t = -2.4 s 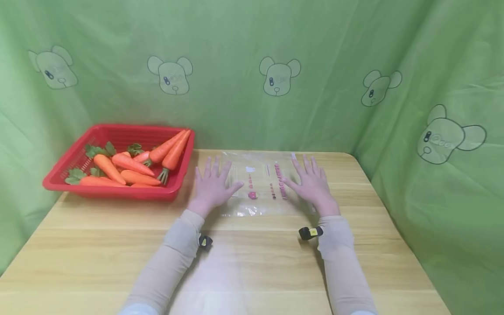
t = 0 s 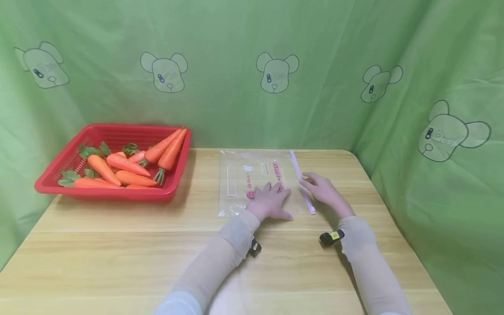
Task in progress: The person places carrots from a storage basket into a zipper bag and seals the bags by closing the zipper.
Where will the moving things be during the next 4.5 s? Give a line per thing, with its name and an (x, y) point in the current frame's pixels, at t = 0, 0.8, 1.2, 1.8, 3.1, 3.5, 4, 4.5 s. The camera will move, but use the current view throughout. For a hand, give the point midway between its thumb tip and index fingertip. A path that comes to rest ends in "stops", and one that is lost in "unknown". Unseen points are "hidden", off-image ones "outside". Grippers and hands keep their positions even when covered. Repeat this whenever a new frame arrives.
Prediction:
clear plastic zipper bag: (262, 182) (259, 182) (255, 182) (253, 181) (268, 157) (268, 156) (290, 149) (299, 148)
left hand: (304, 203) (306, 196) (306, 184) (304, 178) (309, 151) (305, 144) (294, 138) (284, 137)
right hand: (314, 176) (317, 170) (314, 169) (311, 166) (317, 139) (319, 139) (329, 137) (355, 121)

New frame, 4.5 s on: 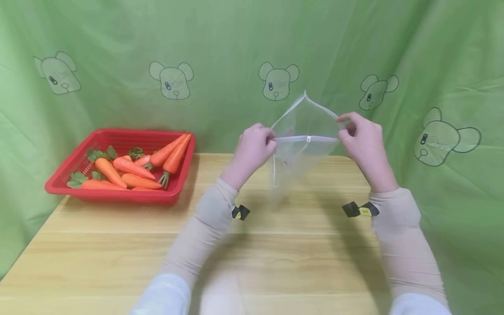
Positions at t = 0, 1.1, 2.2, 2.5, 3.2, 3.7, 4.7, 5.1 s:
clear plastic zipper bag: (299, 151) (296, 172) (285, 176) (282, 177) (266, 177) (264, 178) (258, 182) (257, 181)
left hand: (285, 141) (275, 173) (269, 183) (259, 181) (242, 166) (240, 165) (182, 148) (175, 132)
right hand: (353, 126) (330, 140) (306, 151) (309, 145) (292, 154) (281, 155) (271, 156) (268, 156)

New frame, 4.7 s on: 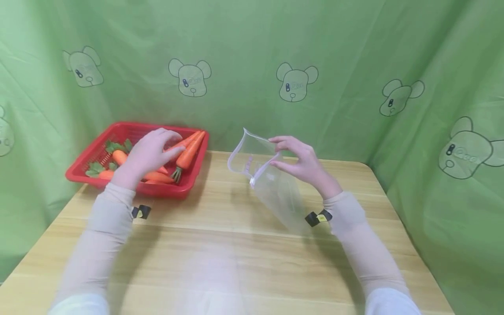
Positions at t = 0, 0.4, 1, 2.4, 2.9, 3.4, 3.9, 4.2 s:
orange carrot with green leaves: (180, 146) (180, 146) (180, 146) (181, 146) (180, 139) (178, 129) (181, 117) (186, 108)
left hand: (196, 144) (189, 129) (195, 125) (195, 150) (193, 141) (192, 130) (194, 118) (199, 110)
right hand: (285, 157) (282, 157) (277, 157) (274, 161) (276, 160) stops

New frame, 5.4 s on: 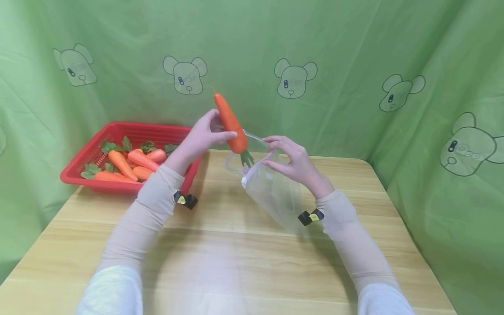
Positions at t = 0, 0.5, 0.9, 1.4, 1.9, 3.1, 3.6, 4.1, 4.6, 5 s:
orange carrot with green leaves: (231, 125) (240, 146) (245, 152) (256, 170) (263, 181) stops
left hand: (245, 126) (253, 142) (257, 147) (261, 157) (251, 149) (198, 128) (196, 131) (201, 141) (203, 151) (200, 148)

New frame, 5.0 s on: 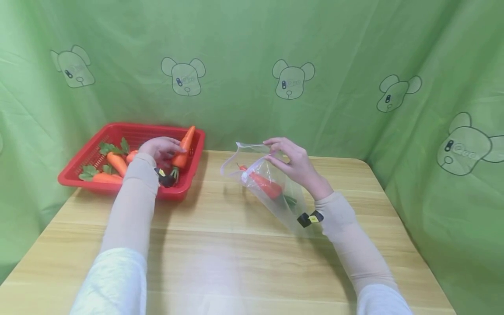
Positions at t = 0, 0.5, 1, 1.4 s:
orange carrot with green leaves: (184, 149) (180, 137) (177, 121) (181, 109)
left hand: (199, 149) (195, 138) (192, 123) (197, 111)

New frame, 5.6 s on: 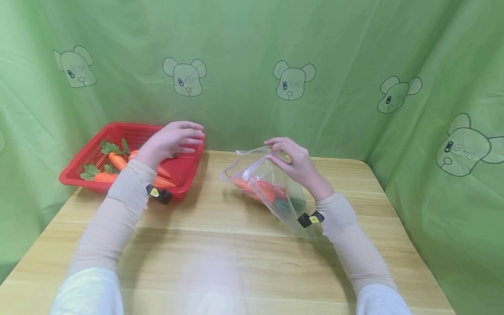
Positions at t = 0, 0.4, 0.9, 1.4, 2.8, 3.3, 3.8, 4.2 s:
pinkish-orange carrot: (148, 163) (148, 163) (148, 163) (148, 163) (150, 163) (154, 143) (161, 127) (170, 119)
left hand: (215, 132) (195, 125) (179, 126) (171, 136) (162, 163) (168, 144) (174, 130) (185, 123)

